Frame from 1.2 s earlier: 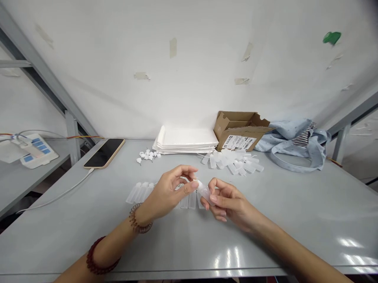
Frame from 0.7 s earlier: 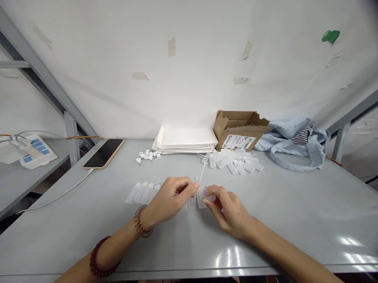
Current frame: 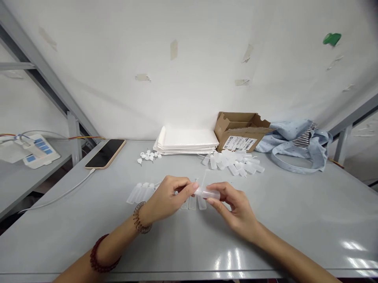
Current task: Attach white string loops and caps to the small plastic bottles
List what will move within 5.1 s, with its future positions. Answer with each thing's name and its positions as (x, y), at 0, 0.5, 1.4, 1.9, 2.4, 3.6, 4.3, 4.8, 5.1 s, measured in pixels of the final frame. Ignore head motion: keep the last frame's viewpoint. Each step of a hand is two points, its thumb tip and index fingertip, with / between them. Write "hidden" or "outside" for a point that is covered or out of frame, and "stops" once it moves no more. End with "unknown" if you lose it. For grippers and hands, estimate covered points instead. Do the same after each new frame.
small translucent plastic bottle: (209, 193) (210, 192) (208, 190) (207, 189) (246, 149) hidden hidden hidden hidden
small translucent plastic bottle: (202, 203) (202, 203) (202, 203) (202, 203) (202, 203) (200, 199) (201, 202) (202, 193) (200, 195)
small white cap: hidden hidden hidden hidden hidden hidden hidden (165, 160) (190, 173)
white string loop: (204, 178) (200, 180) (206, 177) (207, 176) (211, 191) hidden hidden hidden hidden
left hand: (197, 184)/(188, 202) (201, 185)/(196, 205) (200, 196)/(201, 197) (196, 190)/(200, 186) (182, 172)/(182, 163) (135, 161)/(135, 159) (144, 162)/(142, 165) (168, 160)/(167, 155) (191, 173)/(188, 172)
right hand: (210, 200)/(206, 191) (215, 198)/(209, 191) (213, 185)/(210, 191) (207, 197)/(202, 192) (245, 152)/(246, 151) (200, 221)/(194, 187) (199, 214)/(194, 191) (204, 202)/(199, 183) (202, 204)/(199, 186)

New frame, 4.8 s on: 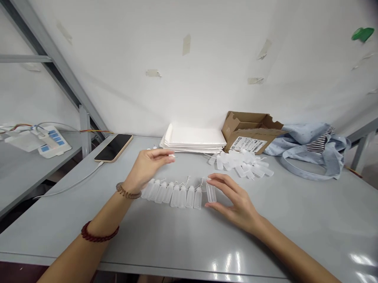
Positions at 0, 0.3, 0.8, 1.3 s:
small translucent plastic bottle: (211, 193) (209, 195) (206, 199) (207, 199)
small white cap: (172, 156) (197, 172) (202, 179) (204, 181)
left hand: (175, 157)/(174, 152) (199, 172)/(195, 170) (204, 176)/(198, 184) (204, 177)/(205, 174)
right hand: (210, 202)/(206, 182) (208, 204)/(206, 185) (205, 209)/(203, 191) (206, 210)/(204, 191)

